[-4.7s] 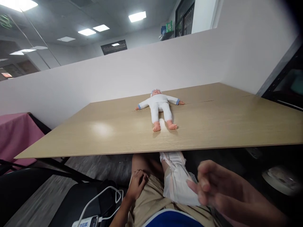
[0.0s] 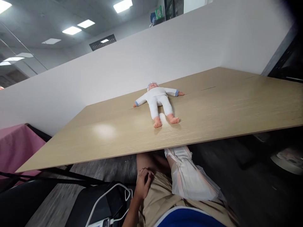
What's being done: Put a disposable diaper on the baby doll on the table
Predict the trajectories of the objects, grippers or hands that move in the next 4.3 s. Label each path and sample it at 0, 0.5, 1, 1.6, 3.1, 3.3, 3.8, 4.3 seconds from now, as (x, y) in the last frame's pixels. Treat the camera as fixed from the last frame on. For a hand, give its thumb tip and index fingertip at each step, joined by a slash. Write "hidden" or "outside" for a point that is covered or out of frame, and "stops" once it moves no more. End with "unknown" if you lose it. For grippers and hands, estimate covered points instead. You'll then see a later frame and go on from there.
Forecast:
left hand: (151, 173)/(154, 176) (151, 173)/(153, 177) (152, 173)/(154, 176) (173, 181)/(171, 174) (171, 187)/(181, 190) (170, 187)/(175, 190) (146, 168)/(147, 167) (136, 163)/(137, 165)

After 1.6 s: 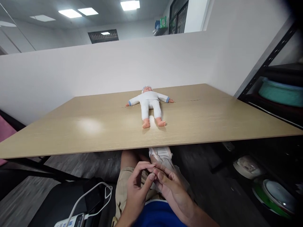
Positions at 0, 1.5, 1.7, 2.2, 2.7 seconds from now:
left hand: (152, 174)/(151, 168) (150, 179)/(157, 179) (149, 178)/(152, 180) (130, 164)/(131, 163) (120, 159)/(122, 162)
right hand: (159, 172)/(155, 165) (175, 184)/(154, 179) (174, 183)/(155, 177) (161, 181)/(163, 190) (167, 171)/(169, 191)

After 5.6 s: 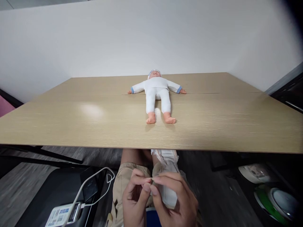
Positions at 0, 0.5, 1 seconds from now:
left hand: (148, 184)/(149, 186) (153, 186)/(154, 182) (156, 179)/(154, 173)
right hand: (156, 183)/(155, 180) (154, 178)/(156, 179) (158, 174)/(153, 170)

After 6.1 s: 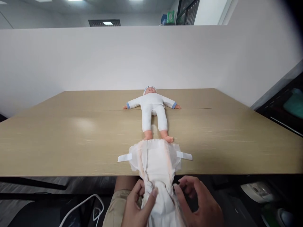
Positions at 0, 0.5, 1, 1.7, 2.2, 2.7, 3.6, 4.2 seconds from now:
baby doll in white outfit: (152, 105) (152, 105) (152, 105) (149, 97) (149, 94) (146, 96) (148, 104) (149, 106)
white disposable diaper: (158, 183) (153, 167) (155, 167) (153, 154) (151, 137) (149, 121) stops
left hand: (157, 189)/(152, 195) (129, 147)/(131, 142) (149, 128)/(165, 128) (156, 110)/(162, 104) (153, 95)/(153, 87) (153, 101)/(154, 93) (127, 131)/(145, 126) (145, 135)/(145, 126)
right hand: (175, 185)/(178, 183) (151, 174)/(142, 154) (151, 169)/(143, 150) (150, 156)/(143, 139) unknown

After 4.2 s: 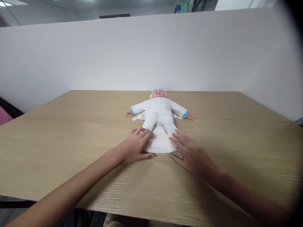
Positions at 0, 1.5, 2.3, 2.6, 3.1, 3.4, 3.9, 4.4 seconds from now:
white disposable diaper: (160, 137) (159, 129) (161, 132) (161, 132) (160, 131) (157, 131) stops
left hand: (152, 153)/(152, 141) (148, 110)/(149, 111) (174, 129)/(174, 120) (174, 129)/(173, 119) (151, 123)/(157, 116) (140, 130)/(144, 128) (136, 122)/(131, 126) (151, 109)/(148, 119)

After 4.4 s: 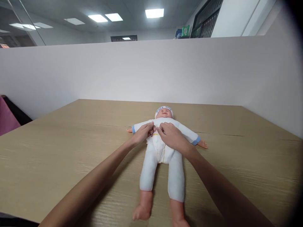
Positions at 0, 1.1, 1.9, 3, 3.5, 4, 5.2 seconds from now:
left hand: (157, 122)/(153, 132) (164, 159)/(154, 158) (162, 158)/(156, 158) (158, 150)/(158, 151) (158, 148)/(156, 149) (155, 147)/(150, 146) (147, 129)/(143, 124)
right hand: (157, 128)/(162, 134) (169, 161)/(174, 165) (167, 166)/(169, 160) (172, 157)/(173, 156) (173, 155)/(175, 158) (176, 154)/(178, 156) (182, 134)/(183, 129)

